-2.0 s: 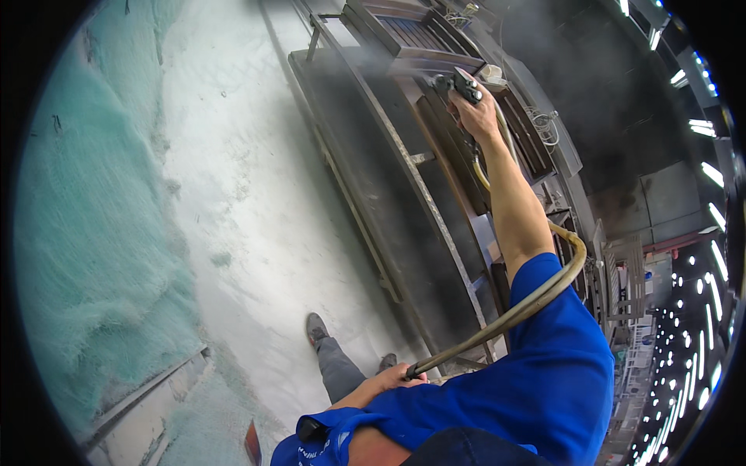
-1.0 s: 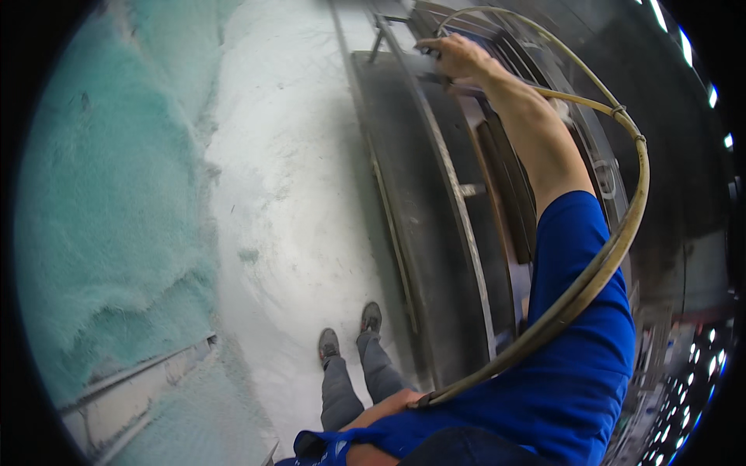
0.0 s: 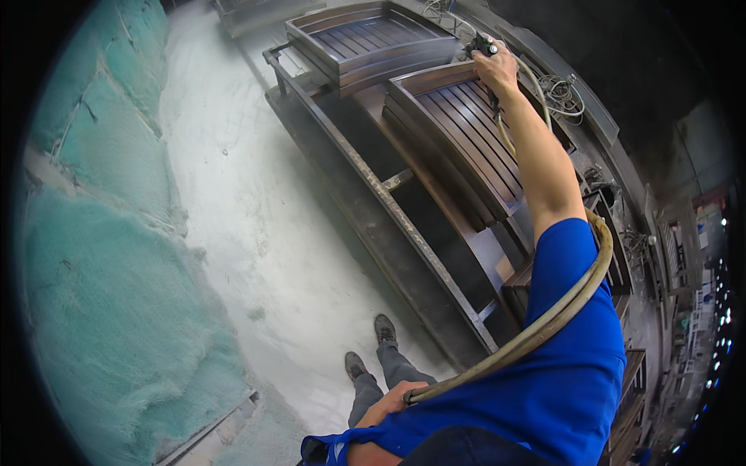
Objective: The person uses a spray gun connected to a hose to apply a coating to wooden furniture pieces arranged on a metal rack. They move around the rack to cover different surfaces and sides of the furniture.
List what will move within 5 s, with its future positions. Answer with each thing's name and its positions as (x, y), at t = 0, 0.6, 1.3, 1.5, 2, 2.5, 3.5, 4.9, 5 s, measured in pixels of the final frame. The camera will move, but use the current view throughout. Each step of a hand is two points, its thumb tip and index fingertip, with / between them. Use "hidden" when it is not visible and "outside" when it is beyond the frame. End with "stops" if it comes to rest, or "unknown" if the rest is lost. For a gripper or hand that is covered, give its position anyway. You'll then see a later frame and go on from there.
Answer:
metal spray gun: (481, 47) (570, 117) (610, 409) (584, 440) outside outside (597, 443) (639, 405) (651, 390)
yellowish spray hose: (548, 326) (549, 420) outside outside outside outside (592, 444) (610, 417) (616, 409)
left hand: (432, 397)/(434, 395) (433, 409)/(430, 409) (426, 447)/(422, 444) (445, 462)/(440, 458) outside (578, 419)/(583, 415) (656, 342)/(657, 342) (606, 399)/(599, 399) (612, 391)/(605, 391)
right hand: (474, 50)/(478, 34) (561, 124)/(558, 103) (602, 412)/(619, 390) (574, 447)/(597, 422) outside outside (598, 446)/(597, 439) (644, 410)/(644, 394) (655, 396)/(656, 377)

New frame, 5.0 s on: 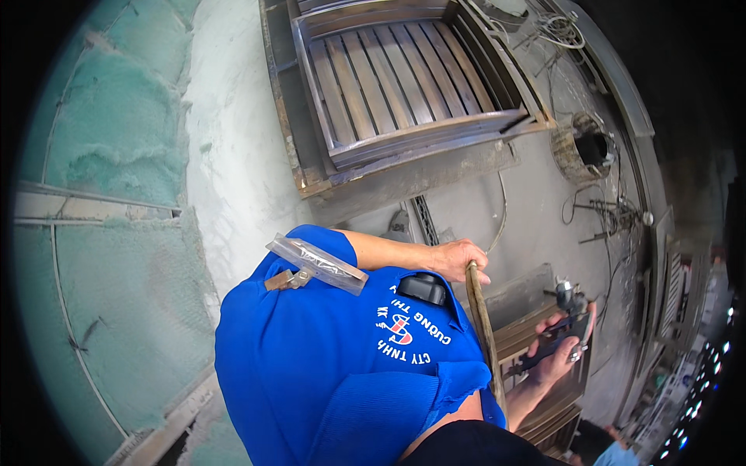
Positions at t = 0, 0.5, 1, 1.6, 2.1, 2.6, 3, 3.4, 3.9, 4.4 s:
metal spray gun: (571, 323) (537, 20) (516, 24) (538, 14) (558, 4) (526, 9) outside outside outside outside
yellowish spray hose: (486, 336) (586, 273) (630, 181) (627, 170) (603, 167) (638, 153) (637, 172) (640, 172) (643, 115) (639, 69)
left hand: (482, 283)/(466, 270) (534, 228)/(513, 214) (570, 173)/(552, 172) (572, 154)/(557, 156) (560, 140)/(545, 143) (574, 132)/(567, 140) (573, 150)/(572, 160) (573, 162)/(569, 170) (583, 107)/(579, 114) (582, 58)/(576, 60)
right hand: (578, 340)/(592, 304) (540, 29)/(524, 7) (519, 38)/(492, 21) (541, 23)/(516, 7) (561, 12)/outside (529, 16)/outside outside outside outside outside

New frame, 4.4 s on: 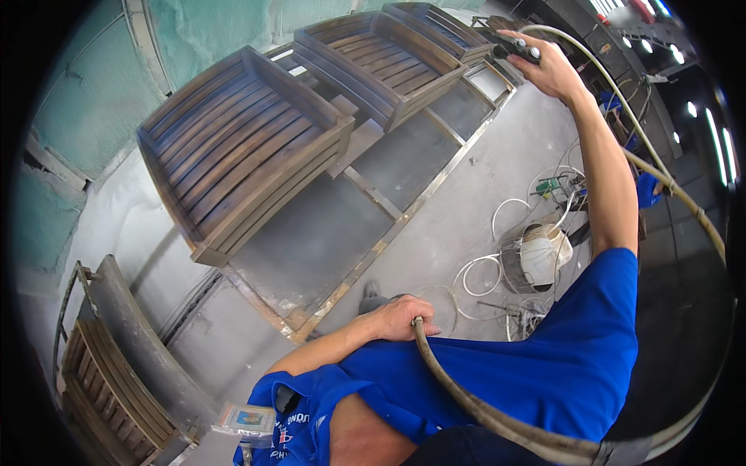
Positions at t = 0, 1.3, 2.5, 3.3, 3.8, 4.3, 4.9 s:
metal spray gun: (513, 47) (416, 1) outside (456, 12) (452, 19) (426, 9) (528, 14)
yellowish spray hose: (519, 431) (588, 263) (581, 303) (587, 255) (577, 238) (562, 225) (588, 178)
left hand: (434, 333)/(416, 326) (474, 238)/(462, 234) (446, 257)/(438, 252) (474, 236)/(464, 234) (490, 226)/(483, 227) (477, 206)/(475, 203) (513, 148)/(508, 148)
right hand: (509, 56)/(497, 28) (421, 6)/(404, 2) outside (449, 15)/(450, 18) (445, 21)/(445, 23) (420, 11)/(419, 12) (524, 14)/(522, 15)

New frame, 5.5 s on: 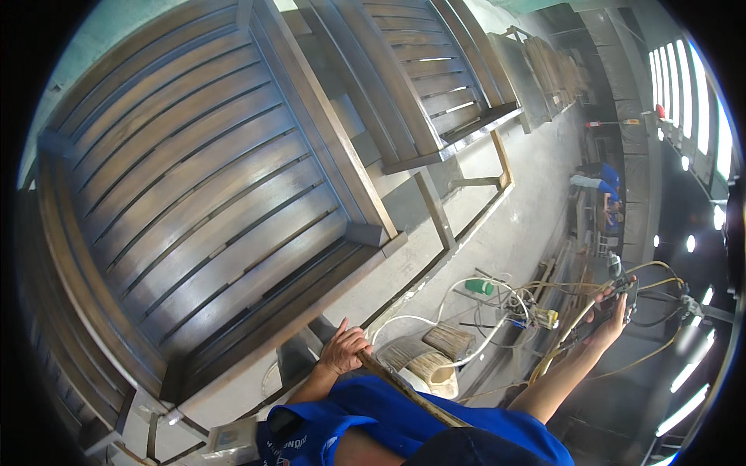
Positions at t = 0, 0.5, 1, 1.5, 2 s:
metal spray gun: (619, 291) (640, 168) (546, 38) (687, 152) (490, 328)
yellowish spray hose: (431, 408) (415, 427) (523, 440) (493, 316) (413, 375)
left hand: (372, 349)/(364, 346) (376, 351)/(368, 349) (378, 343)/(370, 342) (381, 328)/(369, 326) (355, 398)/(350, 391)
right hand: (623, 292)/(631, 277) (641, 161)/(629, 162) (540, 46)/(545, 59) (686, 151)/(670, 159) (506, 348)/(513, 301)

